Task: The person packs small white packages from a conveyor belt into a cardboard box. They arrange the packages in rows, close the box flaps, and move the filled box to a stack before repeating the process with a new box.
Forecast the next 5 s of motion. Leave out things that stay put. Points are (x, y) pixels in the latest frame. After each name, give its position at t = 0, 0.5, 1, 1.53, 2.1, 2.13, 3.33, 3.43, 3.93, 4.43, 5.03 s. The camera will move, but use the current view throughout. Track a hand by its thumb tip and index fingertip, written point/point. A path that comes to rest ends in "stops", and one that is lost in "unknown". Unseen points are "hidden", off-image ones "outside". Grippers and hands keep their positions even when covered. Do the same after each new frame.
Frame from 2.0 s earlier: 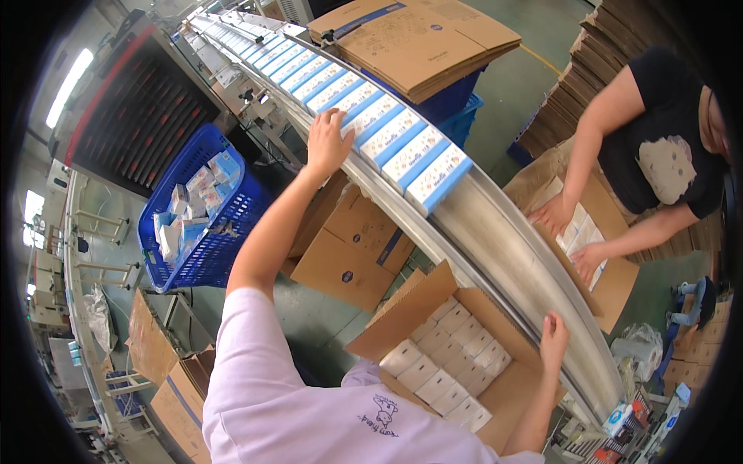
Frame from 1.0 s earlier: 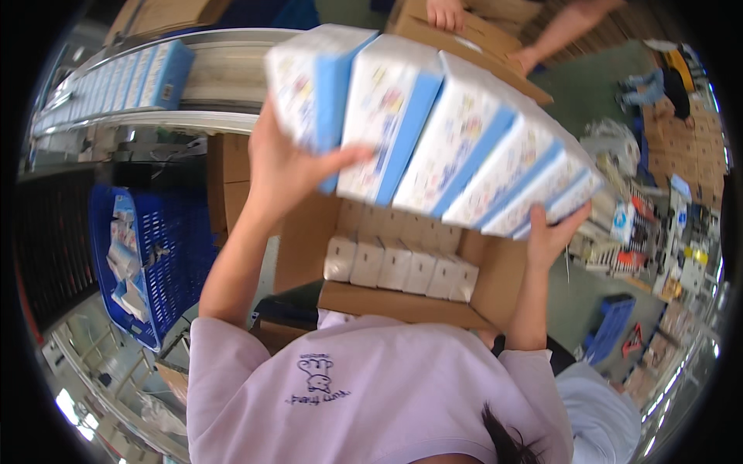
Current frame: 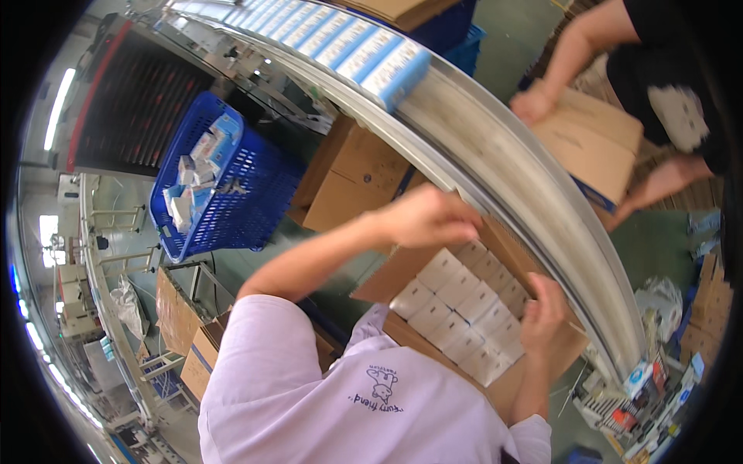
cardboard box: (464, 313) (464, 313) (464, 313) (464, 313) (464, 313) (464, 313) (480, 301) (480, 305) (483, 325) (501, 405) (559, 436)
row of white and blue tissue packs: (342, 44) (363, 62) (537, 192) (499, 318) (509, 297) (510, 297) (519, 289) hidden hidden hidden hidden
left hand: (467, 227)/(470, 208) (330, 37)/(305, 32) (500, 168)/(473, 136) (456, 289)/(439, 238) (483, 278)/(489, 242) (480, 276)/(486, 238) (494, 287)/(523, 268) (456, 307)/(482, 294) (456, 250)/(450, 258) (541, 371)/(527, 358) (606, 411)/(598, 397)
right hand: (532, 292)/(540, 274) (563, 247)/(564, 244) (576, 238)/(592, 241) (521, 357)/(561, 358) (516, 313)/(536, 288) (518, 310)/(542, 290) (489, 331)/(509, 318) (491, 343)/(508, 331) (551, 357)/(543, 344) (505, 446)/(496, 432) outside

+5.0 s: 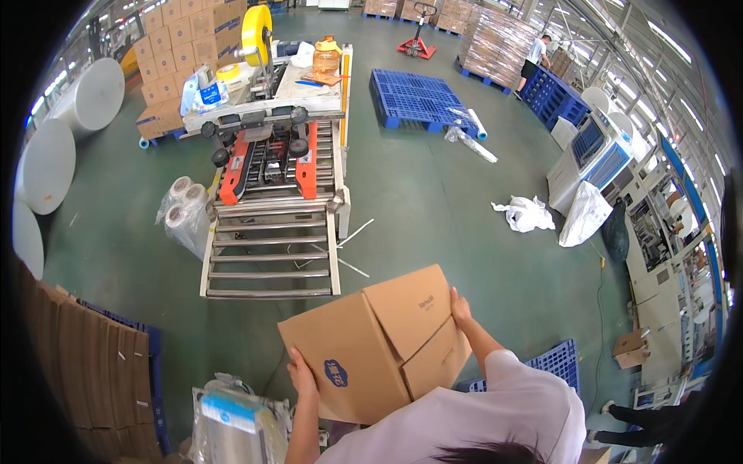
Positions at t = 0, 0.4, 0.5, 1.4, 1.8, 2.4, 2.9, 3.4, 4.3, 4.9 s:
cardboard box: (377, 345) (299, 273) (275, 243) (248, 172) (249, 165) hidden hidden hidden hidden hidden
left hand: (293, 349)/(295, 358) (240, 324)/(253, 321) (240, 319)/(253, 311) (247, 200)/(236, 206) (378, 376)/(377, 381) (460, 439)/(458, 438) outside outside unknown
right hand: (453, 287)/(449, 299) (324, 189)/(336, 203) (271, 166)/(285, 175) (238, 198)/(225, 185) (248, 199)/(233, 196) (325, 398)/(317, 396) outside outside unknown

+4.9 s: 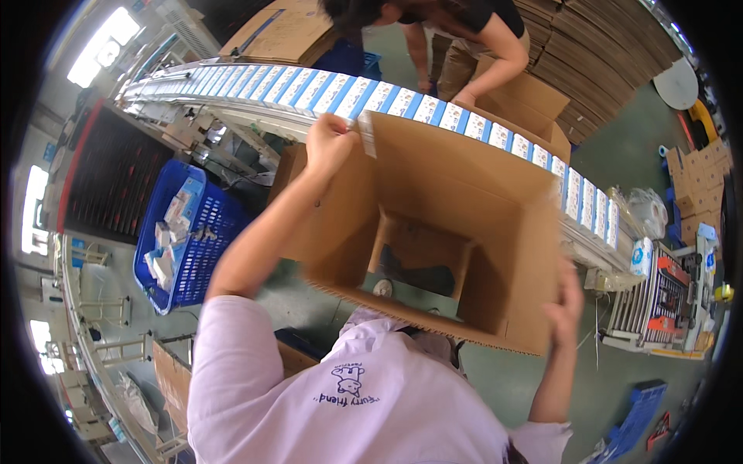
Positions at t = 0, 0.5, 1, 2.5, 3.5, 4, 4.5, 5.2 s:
cardboard box: (430, 232) (433, 233) (355, 216) stops
row of white and blue tissue packs: hidden hidden (391, 109) (362, 127) (352, 235) stops
row of white and blue tissue packs: hidden hidden hidden (313, 78) (365, 105) (337, 119) (373, 225) (365, 219)
row of white and blue tissue packs: hidden hidden hidden hidden (257, 62) (257, 62) (257, 62) (309, 82)
left hand: (367, 146)/(369, 140) (455, 193)/(473, 159) (278, 160)/(310, 182) (330, 136)/(304, 106) (350, 105)/(320, 91) (323, 145)/(306, 117) (369, 229)/(359, 209) (319, 90)/(292, 87)
right hand: (531, 307)/(546, 254) (486, 259)/(506, 228) (404, 240)/(417, 215) (422, 160)/(486, 142) (430, 122)/(459, 130) (436, 190)/(500, 184) (388, 254)/(418, 241) (392, 122)/(409, 119)

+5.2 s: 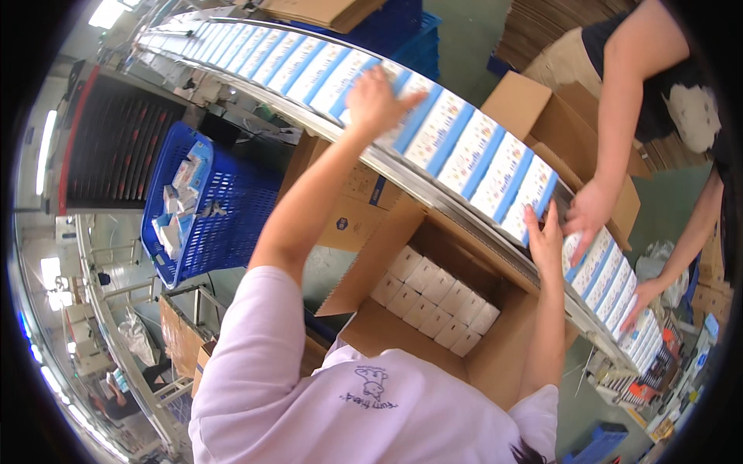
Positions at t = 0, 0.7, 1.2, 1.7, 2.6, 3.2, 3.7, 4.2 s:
row of white and blue tissue packs: (459, 145) (465, 306) (462, 282) (467, 268) (461, 264) stops
row of white and blue tissue packs: (290, 64) (290, 64) (290, 64) (290, 64) (533, 179) (422, 332) stops
row of white and blue tissue packs: hidden hidden hidden (303, 61) (303, 61) (303, 61) (303, 61) (449, 140)
left hand: (426, 99)/(374, 71) (424, 317)/(379, 217) (422, 300)/(451, 257) (451, 260)/(434, 236) (480, 150)/(451, 112) (412, 291)/(395, 278) (368, 120)/(355, 101) (416, 122)/(386, 99)
right hand: (530, 208)/(544, 199) (526, 357)/(577, 349) (453, 328)/(482, 290) (477, 288)/(506, 285) (567, 226)/(598, 223) (460, 329)/(469, 343) (524, 245)/(518, 225) (515, 182)/(550, 181)

